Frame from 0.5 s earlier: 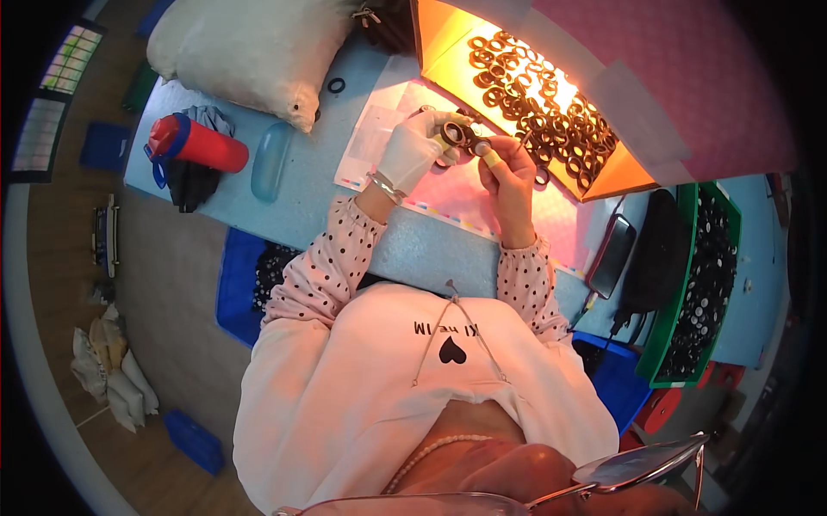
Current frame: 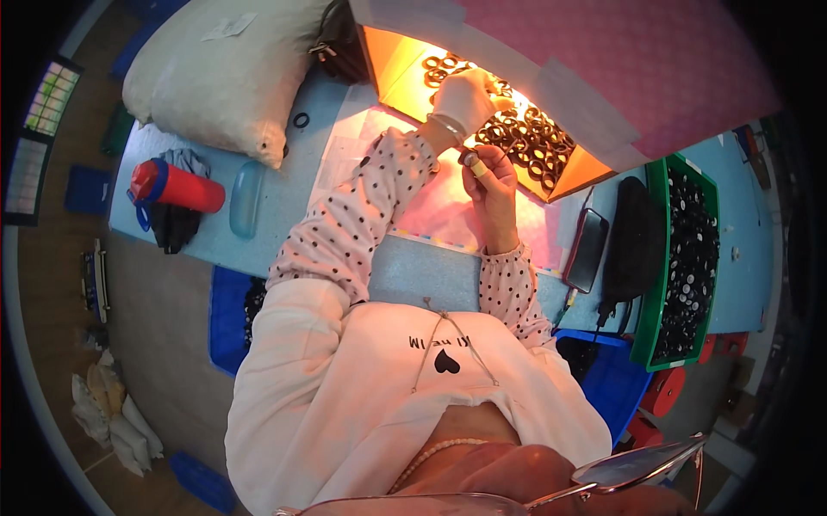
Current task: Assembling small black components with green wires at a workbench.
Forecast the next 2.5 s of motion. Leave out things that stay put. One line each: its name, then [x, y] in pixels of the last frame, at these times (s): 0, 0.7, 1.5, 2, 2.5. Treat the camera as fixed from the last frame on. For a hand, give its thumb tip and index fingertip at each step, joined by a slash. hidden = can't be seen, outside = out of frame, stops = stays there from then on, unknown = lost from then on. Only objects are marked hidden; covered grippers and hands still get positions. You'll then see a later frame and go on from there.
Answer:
small black round component with silver face: [468, 159] [437, 170] [425, 186] [418, 190] [397, 189]
black rubber ring: hidden [422, 162] [419, 188] [412, 192] [398, 186]
left hand: [506, 104]/[488, 92] [419, 166]/[423, 152] [432, 200]/[421, 173] [432, 195]/[419, 179] [410, 193]/[408, 172]
right hand: [476, 159]/[476, 153] [442, 175]/[445, 166] [433, 187]/[435, 183] [432, 183]/[433, 192] [425, 194]/[417, 186]

